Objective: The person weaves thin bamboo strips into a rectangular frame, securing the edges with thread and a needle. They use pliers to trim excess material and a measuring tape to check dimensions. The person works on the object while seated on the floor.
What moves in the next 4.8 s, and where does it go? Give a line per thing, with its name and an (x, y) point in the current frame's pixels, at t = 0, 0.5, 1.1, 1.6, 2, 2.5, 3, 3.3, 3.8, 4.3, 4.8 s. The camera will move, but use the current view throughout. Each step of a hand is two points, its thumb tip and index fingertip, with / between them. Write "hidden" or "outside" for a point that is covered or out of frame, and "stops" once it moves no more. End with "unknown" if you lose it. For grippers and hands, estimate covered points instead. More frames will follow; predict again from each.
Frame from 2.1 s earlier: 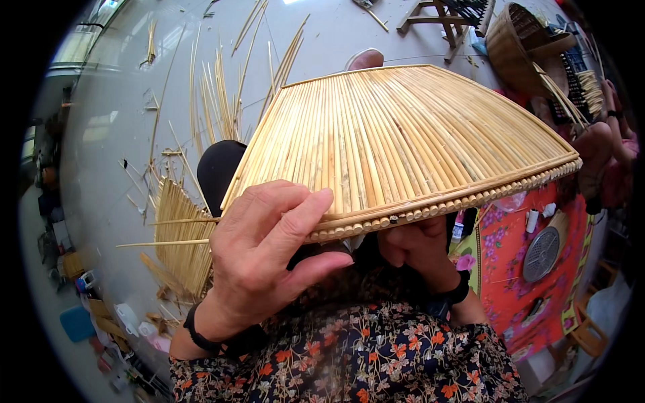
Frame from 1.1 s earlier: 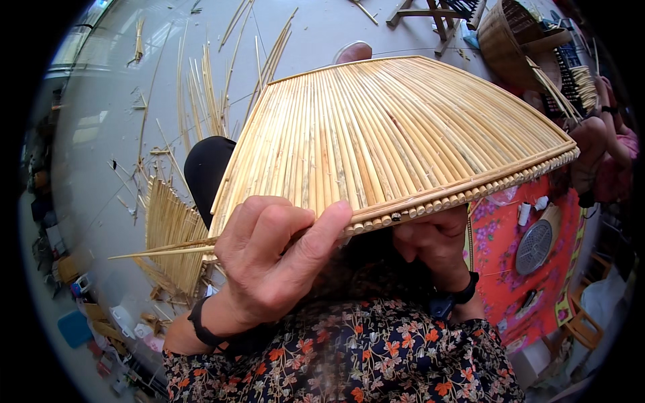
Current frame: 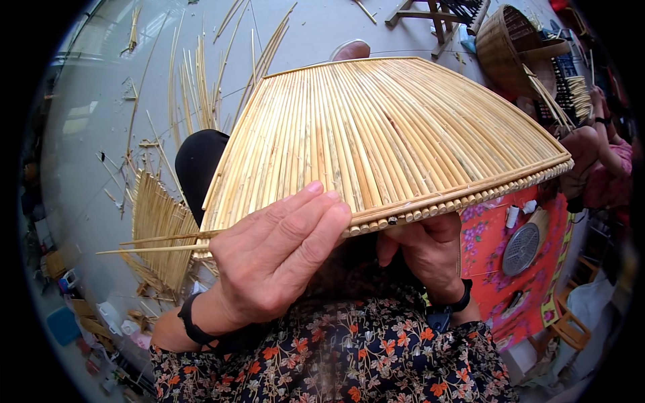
needle with thread: hidden hidden hidden hidden hidden hidden hidden hidden hidden (392, 110) (431, 86)
left hand: (322, 233)/(337, 207) (322, 237)/(338, 207) (321, 237)/(337, 206) (320, 232)/(338, 203) (329, 235)/(348, 206) (336, 230)/(357, 202) (338, 228)/(353, 201) (334, 227)/(350, 201) (337, 225)/(354, 201) (337, 228)/(351, 204) (340, 229)/(353, 207)
right hand: (388, 221)/(380, 215) (394, 224)/(383, 215) (395, 226)/(384, 222) (388, 218)/(375, 212) (406, 207)/(397, 215) (407, 205)/(379, 211) (391, 203)/(396, 190) (373, 201)/(390, 192) (362, 133)/(366, 162) (403, 98)/(398, 131) (444, 90)/(426, 110)

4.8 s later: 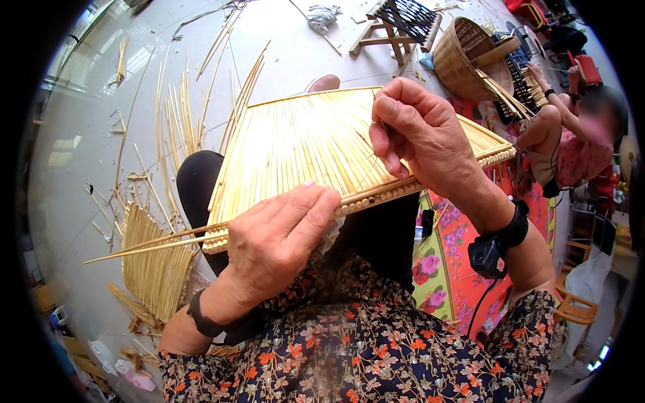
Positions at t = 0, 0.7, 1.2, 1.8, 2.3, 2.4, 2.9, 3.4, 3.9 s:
bamboo strip panel: (338, 143) (323, 149) (312, 148) stops
needle with thread: (375, 97) (360, 195) (357, 193) (352, 199) (354, 200) (355, 201) (347, 205) hidden hidden
left hand: (322, 217)/(330, 195) (306, 225)/(322, 201) (308, 220)/(314, 200) (309, 221)/(315, 202) (309, 223)/(317, 202) (309, 223)/(317, 202) (310, 223)/(318, 201) (308, 221)/(319, 198) (315, 220)/(314, 184)
right hand: (384, 98)/(374, 114) (380, 196)/(389, 181) (382, 193)/(380, 184) (383, 195)/(368, 188) (393, 194)/(372, 187) (397, 191)/(375, 187) (391, 187)/(378, 183) (372, 192)/(375, 178) (374, 168)/(371, 163)

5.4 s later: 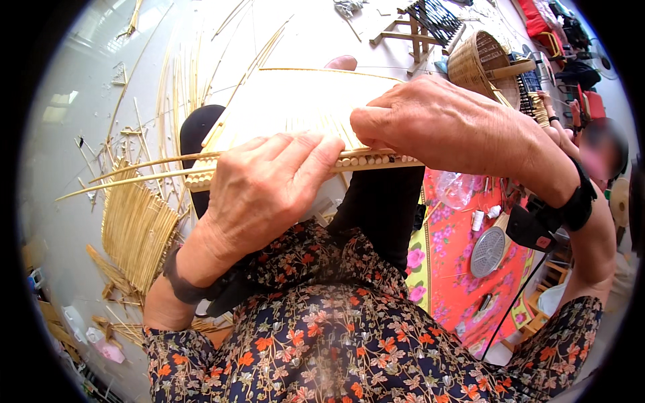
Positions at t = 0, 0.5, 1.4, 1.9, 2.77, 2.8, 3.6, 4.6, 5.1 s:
bamboo strip panel: (328, 106) (327, 102) (330, 98) (333, 98) (338, 98) (339, 97) (365, 46) (402, 28) (406, 31)
yellow-handled pliers: hidden hidden hidden hidden hidden hidden (363, 199) (419, 191) (363, 167)
left hand: (320, 169)/(333, 136) (319, 168)/(331, 135) (318, 164)/(328, 130) (314, 171)/(333, 131) (320, 164)/(324, 136) (319, 163)/(325, 136) (256, 59)/(254, 32) (282, 65)/(279, 35) (288, 68)/(289, 37)
right hand: (383, 140)/(380, 131) (385, 142)/(380, 130) (379, 158)/(366, 124) (386, 163)/(347, 123) (362, 152)/(328, 126) (363, 150)/(329, 124) (385, 200)/(384, 198) (417, 201)/(415, 188) (347, 192)/(349, 178)

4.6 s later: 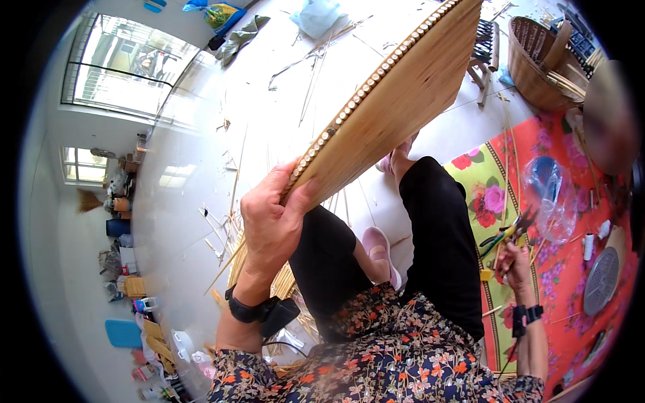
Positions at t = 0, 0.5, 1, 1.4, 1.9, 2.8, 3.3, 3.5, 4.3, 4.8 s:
bamboo strip panel: (393, 101) (394, 104) (394, 102) (395, 104) (395, 105) (350, 118) (366, 119) (369, 117) (357, 125) (394, 158)
yellow-handled pliers: (510, 234) (400, 238) (368, 227) (367, 224) (363, 220) (345, 281) (493, 221) (472, 235) (477, 254) hidden
left hand: (309, 180)/(303, 157) (315, 181)/(309, 156) (317, 177)/(308, 154) (316, 178)/(310, 155) (322, 179)/(313, 156) (285, 156)/(274, 133) (289, 164)/(281, 138) (287, 165)/(275, 138) (285, 184)/(277, 155) (337, 227)/(332, 198)
right hand: (510, 245)/(509, 231) (392, 259)/(397, 247) (363, 256)/(362, 242) (364, 252)/(364, 237) (356, 247)/(362, 234) (339, 298)/(343, 294) (484, 225)/(485, 226) (467, 238)/(468, 239) (479, 253)/(484, 250) (358, 228)/(356, 212)

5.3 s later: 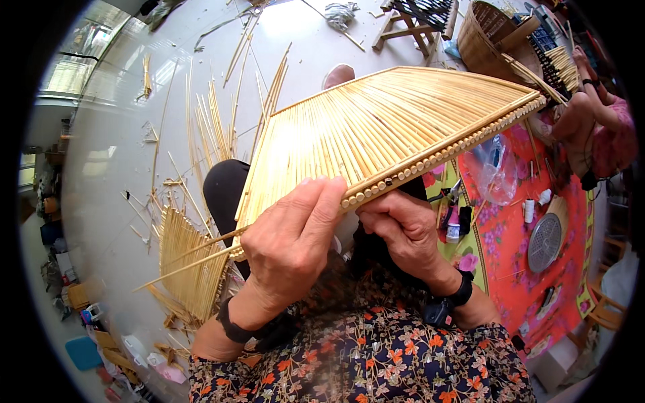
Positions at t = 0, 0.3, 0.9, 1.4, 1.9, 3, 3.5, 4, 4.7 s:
bamboo strip panel: (368, 129) (367, 128) (343, 148) (316, 166) (308, 179) (319, 174) stops
left hand: (322, 211)/(334, 180) (326, 213)/(337, 182) (335, 227)/(345, 196) (263, 280)/(254, 260) (276, 280)/(274, 269) (218, 274)/(216, 259) (223, 279)/(225, 276) (222, 273)/(224, 271) (224, 274)/(223, 267)
right hand: (369, 214)/(358, 205) (365, 221)/(355, 208) (416, 167)/(388, 152) (370, 250)/(346, 237) (361, 250)/(338, 235) (368, 245)/(344, 232) (367, 246)/(344, 232) (364, 244)/(342, 232) (359, 251)/(336, 239)

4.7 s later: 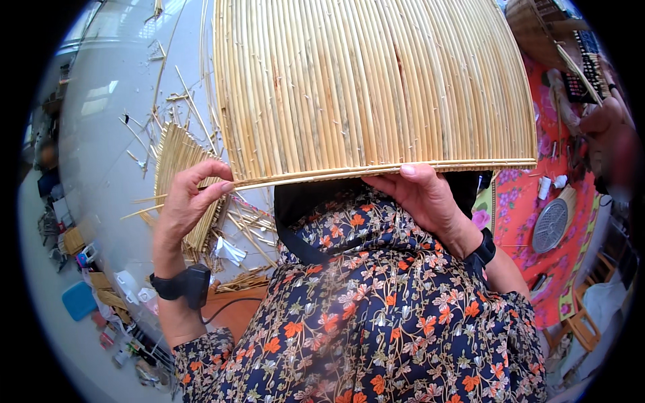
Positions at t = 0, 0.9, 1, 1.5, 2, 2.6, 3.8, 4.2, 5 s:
bamboo strip panel: (368, 76) (368, 78) (368, 78) (369, 79) (371, 75) (362, 74) (361, 74) (364, 74) (385, 56)
left hand: (229, 186)/(228, 178) (226, 185)/(226, 181) (226, 185)/(226, 181) (229, 186)/(227, 181) (238, 190)/(236, 175) (276, 187)/(274, 174) (282, 189)/(286, 174) (295, 183)/(303, 168) (304, 156)/(312, 148)
right hand: (404, 168)/(374, 152) (402, 168)/(373, 149) (402, 168)/(372, 148) (400, 166)/(369, 154) (400, 165)/(370, 152) (402, 165)/(371, 149) (398, 165)/(366, 153) (394, 164)/(365, 149) (364, 174)/(346, 153)

